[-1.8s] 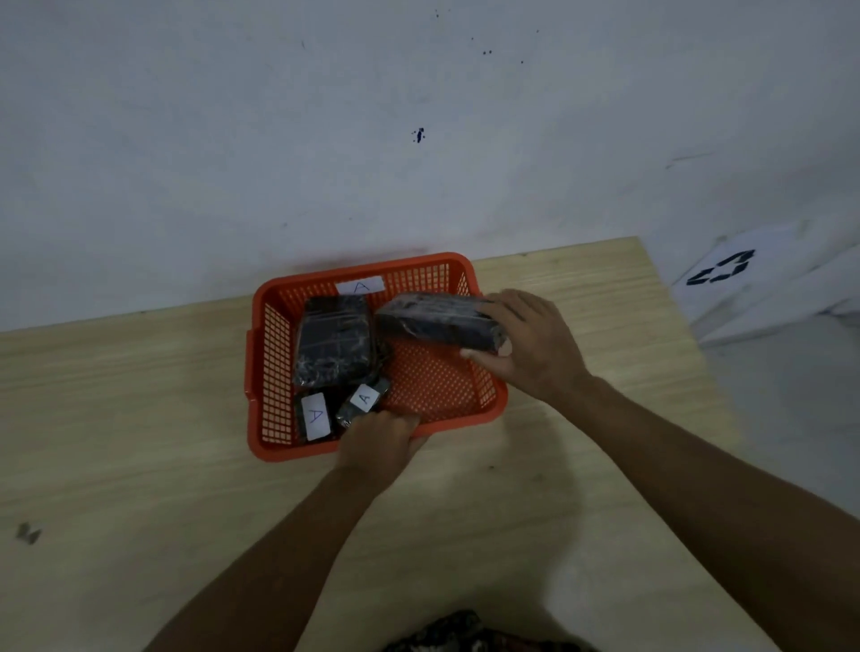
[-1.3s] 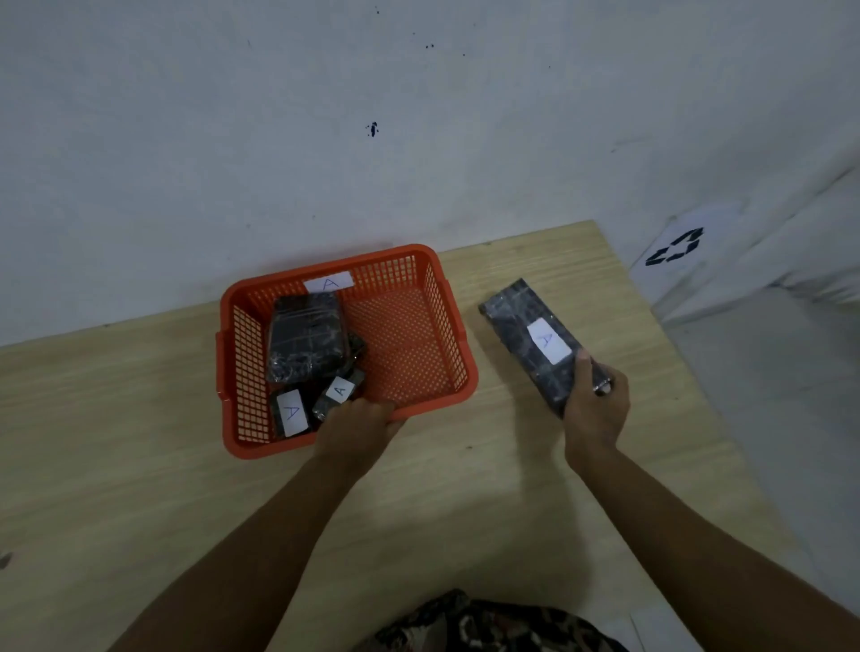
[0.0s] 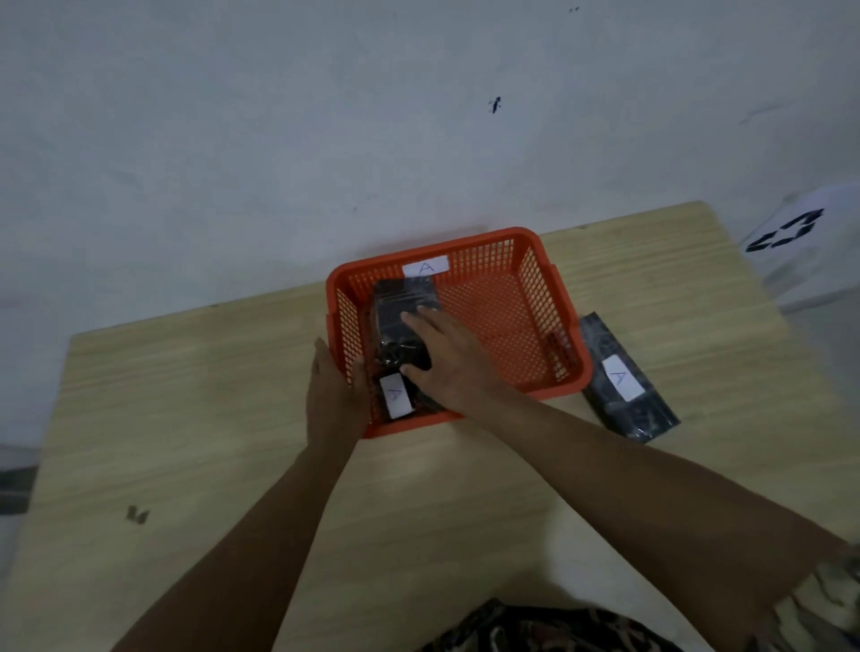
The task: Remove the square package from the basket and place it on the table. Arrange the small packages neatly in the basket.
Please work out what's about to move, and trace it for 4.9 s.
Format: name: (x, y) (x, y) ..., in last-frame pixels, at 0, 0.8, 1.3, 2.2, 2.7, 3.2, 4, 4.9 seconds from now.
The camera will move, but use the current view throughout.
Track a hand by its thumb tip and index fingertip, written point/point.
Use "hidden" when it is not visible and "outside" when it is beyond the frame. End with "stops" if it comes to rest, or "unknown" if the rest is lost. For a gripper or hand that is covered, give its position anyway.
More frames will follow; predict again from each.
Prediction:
square black package: (403, 317) (469, 333) (470, 510) stops
small olive wrapped package: hidden (387, 341) (387, 341) (387, 341) (384, 342) (411, 313) (385, 319) (381, 318)
left hand: (358, 356)/(322, 339) (345, 358)/(346, 372) (345, 371)/(343, 383) (338, 341)/(343, 350) (334, 343)/(346, 366) stops
right hand: (404, 366)/(408, 309) (524, 320)/(509, 314) (506, 465)/(495, 473) (401, 375)/(406, 342) (390, 376)/(386, 330) (423, 311)/(421, 304) (395, 311)/(407, 302) (455, 362)/(430, 338)

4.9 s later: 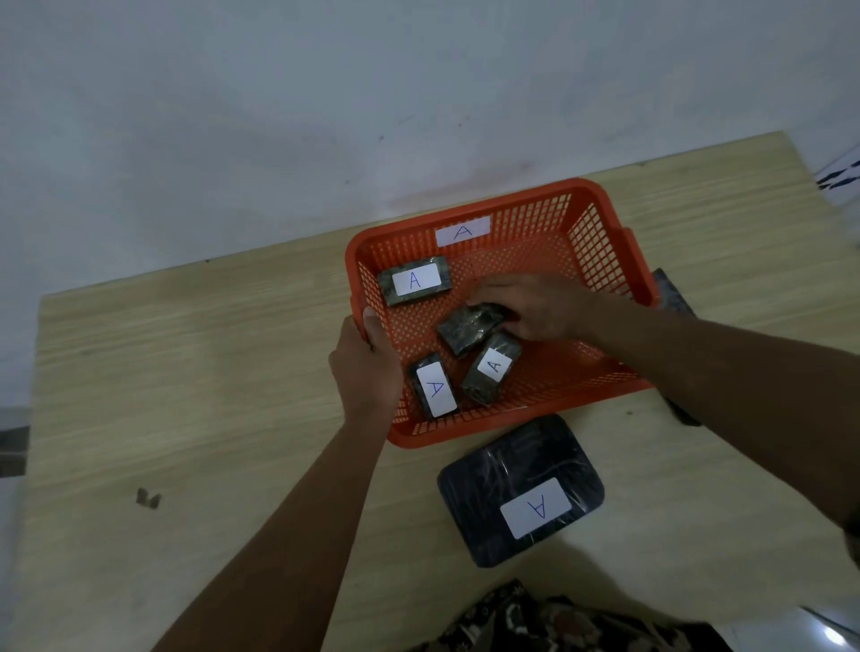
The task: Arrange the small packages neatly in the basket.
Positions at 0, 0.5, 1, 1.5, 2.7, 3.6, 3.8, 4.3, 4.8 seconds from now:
small olive wrapped package: (470, 327) (481, 280) (503, 272) (485, 261) stops
small dark package with short label: (492, 368) (492, 368) (492, 368) (492, 368) (446, 316) (416, 311) stops
small black package with long label: (434, 387) (434, 387) (434, 387) (434, 387) (434, 387) (434, 387) (435, 389) (445, 372) (508, 319)
right hand: (499, 328)/(468, 300) (509, 251)/(497, 274) (521, 258)/(513, 245) (495, 284)/(507, 239) (449, 316)/(446, 298) (441, 295)/(441, 297) (430, 374)/(448, 372) (430, 399)/(435, 370) (512, 346)/(513, 305)

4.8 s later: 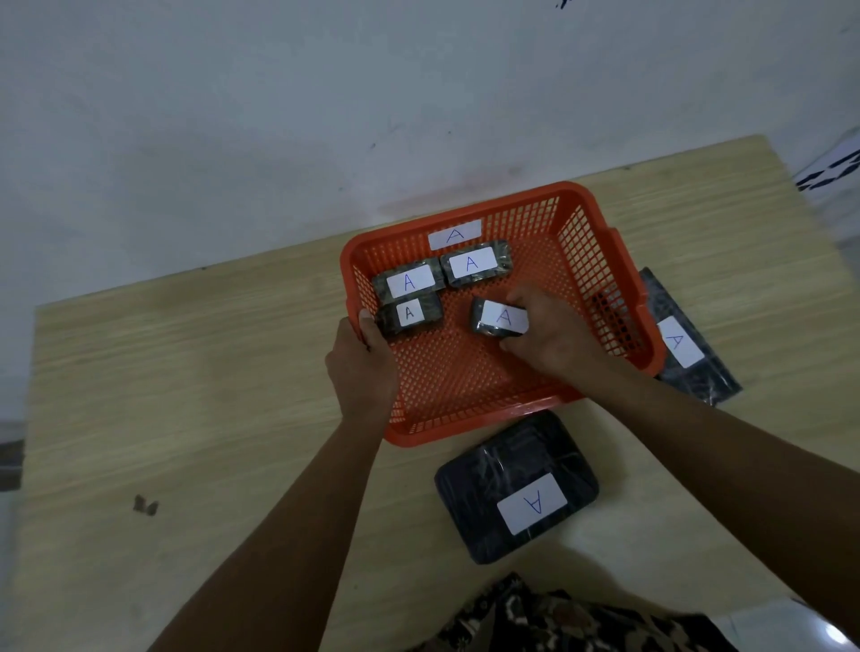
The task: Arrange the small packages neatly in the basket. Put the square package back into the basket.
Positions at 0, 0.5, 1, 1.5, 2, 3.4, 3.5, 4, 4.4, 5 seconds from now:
square black package: (516, 487) (516, 487) (516, 487) (516, 487) (502, 496) (539, 313) (535, 335) (475, 359) (457, 363) (459, 367)
small black package with long label: (501, 319) (476, 297) stops
left hand: (361, 313)/(374, 336) (360, 313)/(374, 335) (361, 311)/(376, 331) (442, 397)/(409, 344) (442, 434)/(428, 437) (448, 432)/(433, 431) (448, 432)/(432, 432) (444, 430)/(432, 430) (447, 431)/(436, 427) (583, 416)/(564, 387)
right hand: (506, 345)/(506, 305) (489, 318)/(481, 268) (480, 292)/(487, 287) (568, 338)/(570, 341) (506, 491)/(478, 431) (569, 302)/(608, 286) (561, 320)/(595, 279) (511, 357)/(518, 345) (496, 363)/(506, 350) (703, 351)/(704, 330)

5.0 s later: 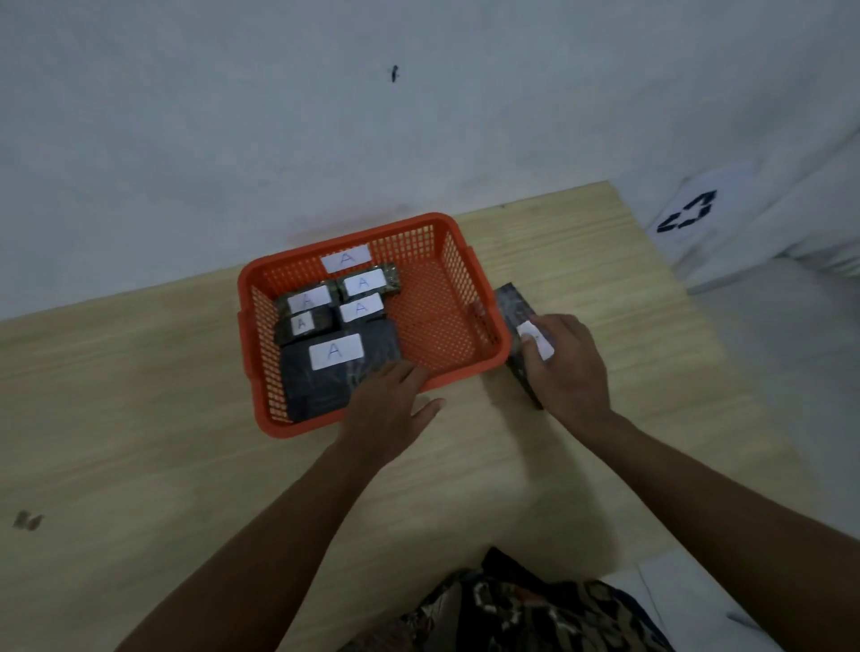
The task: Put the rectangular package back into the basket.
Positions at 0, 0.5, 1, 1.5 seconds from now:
long rectangular black package: (532, 341) (527, 348) (532, 255) (433, 307)
left hand: (439, 402)/(425, 379) (419, 395)/(414, 391) (420, 394)/(415, 389) (403, 401)/(392, 393)
right hand: (530, 339)/(533, 323) (524, 376)/(552, 349) (526, 282)/(564, 246) (435, 319)/(444, 273)

